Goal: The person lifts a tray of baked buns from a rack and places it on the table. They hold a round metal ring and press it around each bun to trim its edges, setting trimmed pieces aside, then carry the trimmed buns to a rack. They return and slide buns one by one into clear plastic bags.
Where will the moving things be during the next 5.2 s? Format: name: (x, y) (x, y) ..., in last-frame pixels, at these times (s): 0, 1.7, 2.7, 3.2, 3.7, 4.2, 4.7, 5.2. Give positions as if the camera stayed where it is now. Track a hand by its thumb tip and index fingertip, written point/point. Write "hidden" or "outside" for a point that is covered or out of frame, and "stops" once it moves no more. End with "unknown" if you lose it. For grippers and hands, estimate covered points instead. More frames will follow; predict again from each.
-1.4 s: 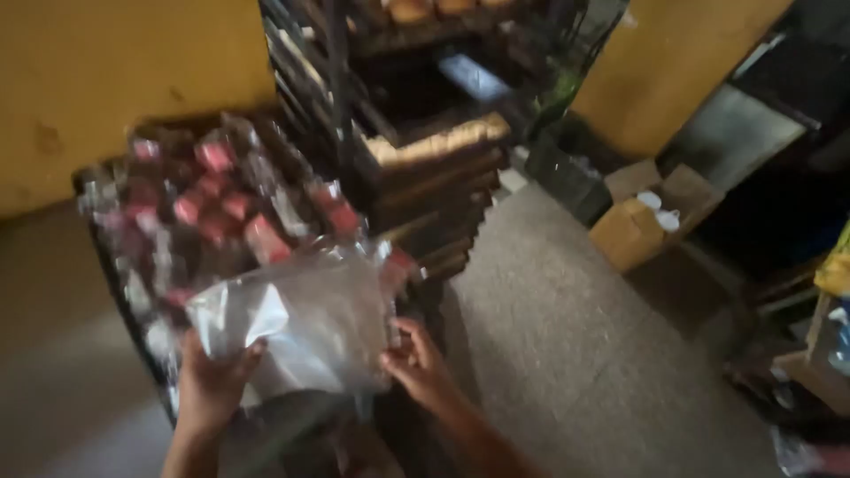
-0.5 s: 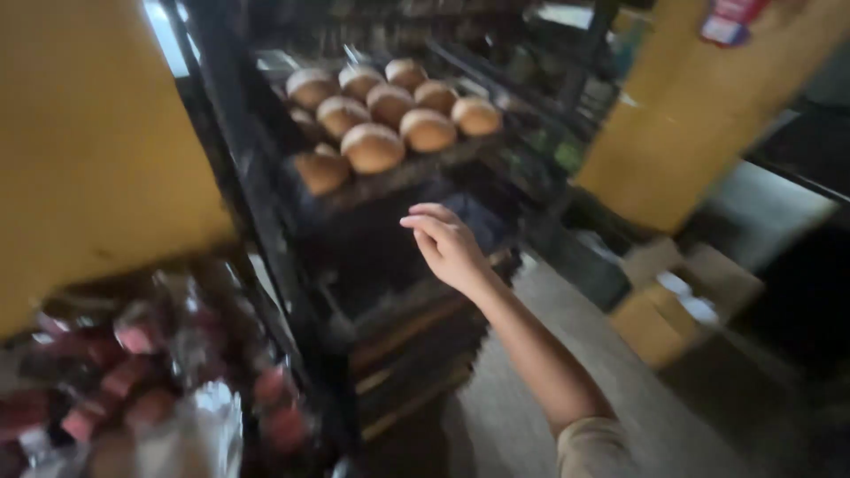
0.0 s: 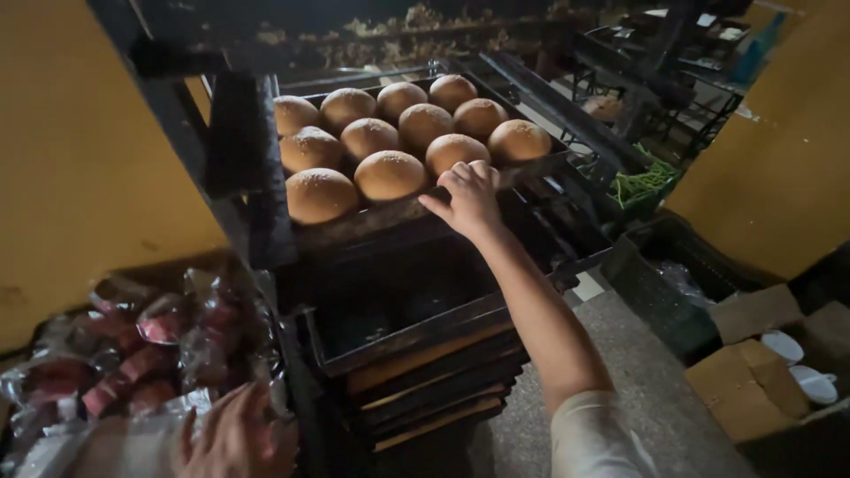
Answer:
black baking tray of buns: (402, 149) outside outside outside outside outside outside outside
sesame bun: (320, 195) hidden outside outside outside outside outside outside
sesame bun: (309, 150) hidden outside outside outside outside outside outside
sesame bun: (369, 138) outside outside outside outside outside outside outside
sesame bun: (389, 175) hidden outside outside outside outside outside outside
sesame bun: (348, 108) hidden outside outside outside outside outside outside
sesame bun: (294, 116) hidden outside outside outside outside outside outside
right hand: (423, 203)/(441, 187) outside outside outside outside outside outside outside

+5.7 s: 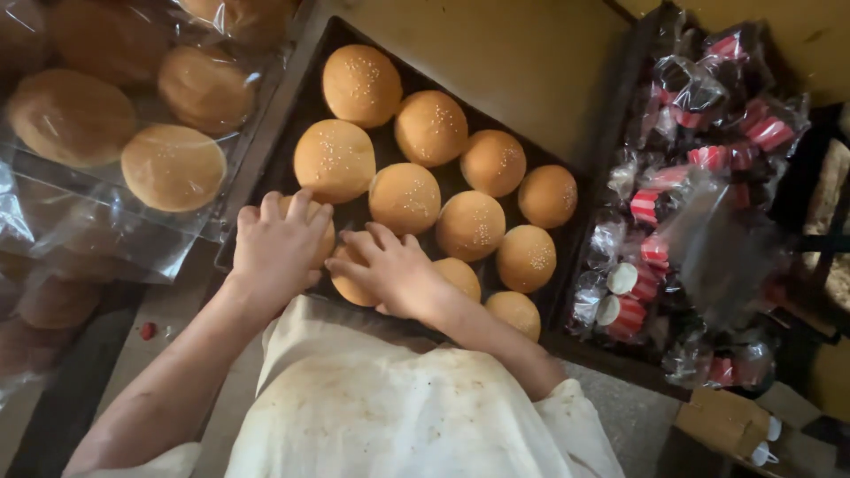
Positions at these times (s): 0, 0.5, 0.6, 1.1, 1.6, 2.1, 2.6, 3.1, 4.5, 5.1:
sesame bun: (297, 236) (296, 240) (295, 240) (294, 240) (298, 235) (382, 268) (397, 257) (390, 266) (306, 248) (316, 248)
round metal ring: hidden hidden hidden hidden hidden (406, 260) (407, 255) (401, 264) (528, 285) (541, 298)
left hand: (312, 276)/(323, 205) (306, 277)/(323, 209) (304, 282)/(329, 209) (298, 281)/(321, 211) (303, 277)/(324, 219) (382, 313)/(371, 250) (375, 308)/(355, 199) (378, 291)/(377, 210) (299, 273)/(330, 228) (351, 210)/(373, 132)
right hand: (382, 310)/(330, 263) (381, 307)/(323, 265) (381, 308)/(319, 267) (383, 312)/(322, 268) (381, 316)/(339, 254) (429, 289)/(398, 209) (399, 312)/(419, 209) (397, 322)/(408, 220) (523, 338)/(558, 241) (532, 346)/(571, 257)

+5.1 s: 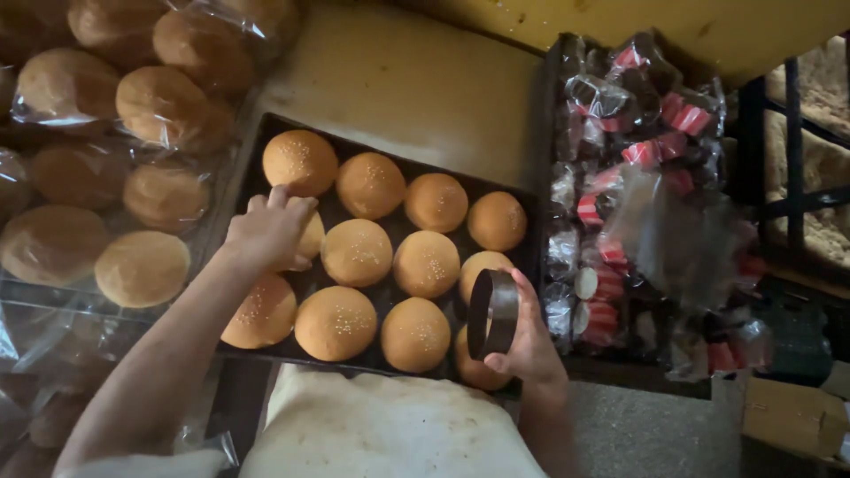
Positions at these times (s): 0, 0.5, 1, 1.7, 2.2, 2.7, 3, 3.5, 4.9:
round metal ring: (493, 315) (500, 323) (510, 326) (520, 328) (525, 320) (527, 320) (503, 290) (533, 306) (570, 332)
round metal ring: hidden hidden hidden hidden hidden (291, 203) (387, 204) (536, 302) (572, 330)
left hand: (306, 270)/(314, 198) (311, 269)/(316, 206) (315, 269)/(315, 199) (310, 264)/(309, 197) (301, 259)/(301, 202) (283, 208)/(269, 204) (369, 255)/(360, 243) (429, 290)/(418, 254) (368, 283)/(391, 239)
right hand: (491, 364)/(515, 270) (498, 370)/(520, 278) (511, 375)/(535, 282) (523, 377)/(549, 285) (528, 367)/(554, 277) (531, 366)/(562, 279) (542, 319)/(516, 279) (548, 336)/(540, 329) (564, 356)/(562, 347)

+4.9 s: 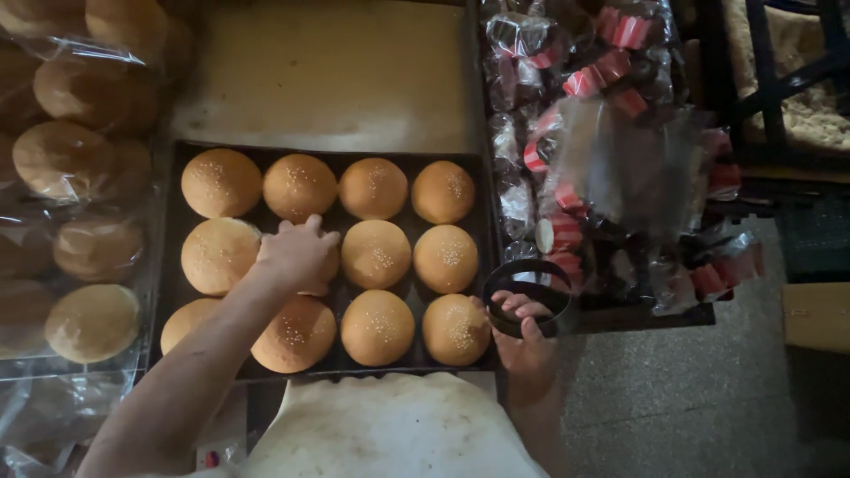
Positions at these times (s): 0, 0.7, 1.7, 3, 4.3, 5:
sesame bun: (303, 259) (301, 262) (301, 260) (153, 353) (293, 263) (293, 263)
round metal ring: (529, 297) (528, 301) (519, 288) (305, 261) (561, 288) (543, 269)
round metal ring: (530, 295) (529, 297) (522, 286) (305, 261) (535, 279) (518, 266)
round metal ring: hidden hidden hidden (303, 262) (498, 281) (482, 262)
left hand: (316, 293)/(333, 242) (314, 298)/(336, 242) (314, 278)/(323, 247) (77, 405)/(134, 320) (308, 371)/(305, 304) (309, 370)/(317, 311)
right hand: (526, 323)/(523, 315) (537, 328)/(524, 320) (526, 315)/(515, 308) (330, 293)/(328, 291) (498, 322)/(509, 310) (487, 310)/(493, 292)

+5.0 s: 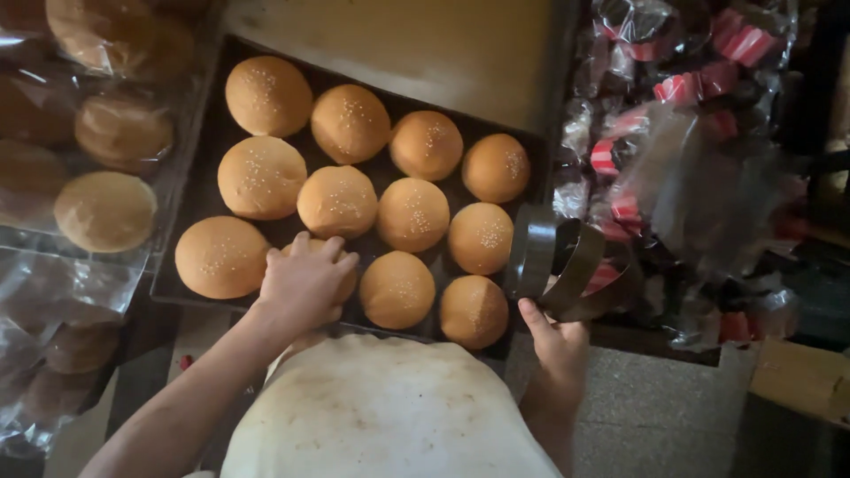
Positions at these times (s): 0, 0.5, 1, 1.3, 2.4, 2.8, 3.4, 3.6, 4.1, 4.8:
sesame bun: (319, 276) (316, 276) (352, 263) (352, 256) (331, 272) (326, 273) (308, 274) stops
round metal ring: (595, 276) (592, 278) (478, 255) (483, 268) (538, 263) (576, 270) (574, 283) (594, 316) (613, 337) (624, 324)
round metal ring: (570, 267) (555, 264) (411, 244) (416, 248) (507, 259) (559, 261) (562, 276) (580, 304) (589, 316) (598, 305)
round metal ring: (533, 252) (528, 252) (379, 249) (388, 245) (482, 257) (543, 256) (554, 272) (572, 299) (578, 308) (586, 296)
round metal ring: hidden (341, 266) (357, 260) (361, 247) (463, 256) (531, 253) (547, 269) (566, 295) (569, 300) (576, 290)
left hand: (333, 315)/(353, 258) (334, 311)/(334, 246) (331, 261)/(337, 214) (346, 260)/(327, 215) (329, 288)/(325, 222) (336, 312)/(345, 248) (363, 160)/(365, 102) (368, 160)/(384, 94) (371, 163)/(387, 103) (367, 158)/(379, 98)
right hand: (524, 302)/(534, 285) (519, 303)/(519, 287) (397, 307)/(403, 268) (383, 301)/(407, 264) (488, 311)/(496, 285) (538, 300)/(551, 284) (548, 317)/(555, 308) (550, 334)/(563, 327) (559, 349)/(578, 339) (569, 338)/(587, 331)

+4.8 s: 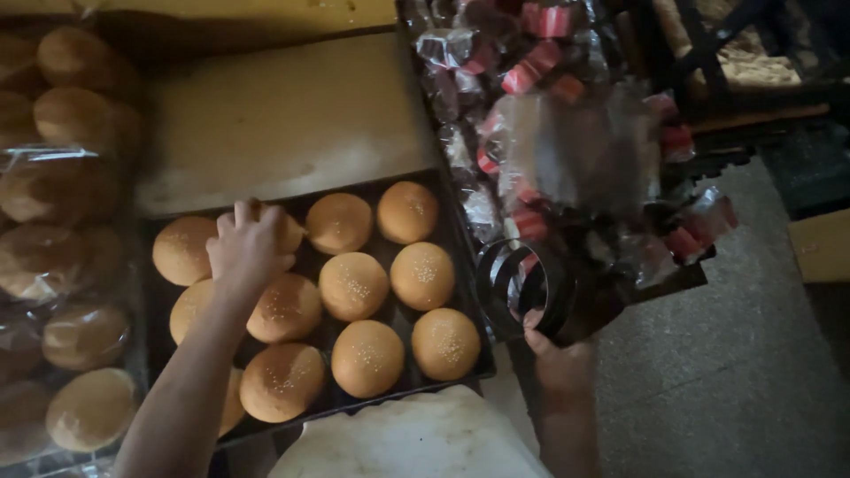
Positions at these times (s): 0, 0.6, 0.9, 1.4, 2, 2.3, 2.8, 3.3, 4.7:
sesame bun: (268, 236) (305, 229) (381, 287) (343, 300) (296, 300) (276, 236) (262, 241) stops
round metal ring: (564, 295) (562, 300) (527, 270) (474, 284) (512, 271) (581, 308) (643, 336) (663, 345) (653, 347)
round metal ring: (535, 289) (533, 294) (481, 266) (419, 272) (494, 260) (539, 286) (600, 304) (619, 312) (614, 319)
round metal ring: (522, 287) (521, 291) (456, 259) (404, 265) (464, 250) (516, 263) (577, 272) (596, 274) (584, 275)
round metal ring: (511, 285) (509, 291) (433, 256) (375, 258) (443, 250) (497, 254) (556, 259) (573, 262) (561, 266)
round metal ring: hidden (325, 229) (401, 285) (362, 282) (423, 268) (470, 275) (529, 276) (546, 270) (534, 280)
left hand: (289, 262)/(276, 211) (314, 236)/(307, 189) (377, 297)/(373, 246) (369, 322)/(319, 271) (300, 330)/(270, 259) (291, 261)/(265, 208) (286, 257)/(275, 211) (227, 249)/(199, 210) (203, 258)/(177, 224)
right hand: (526, 330)/(538, 317) (518, 338)/(525, 324) (445, 309)/(450, 287) (383, 329)/(420, 259) (448, 300)/(473, 261) (477, 315)/(492, 295) (529, 329)/(546, 322) (546, 321)/(589, 307) (532, 325)/(604, 303)

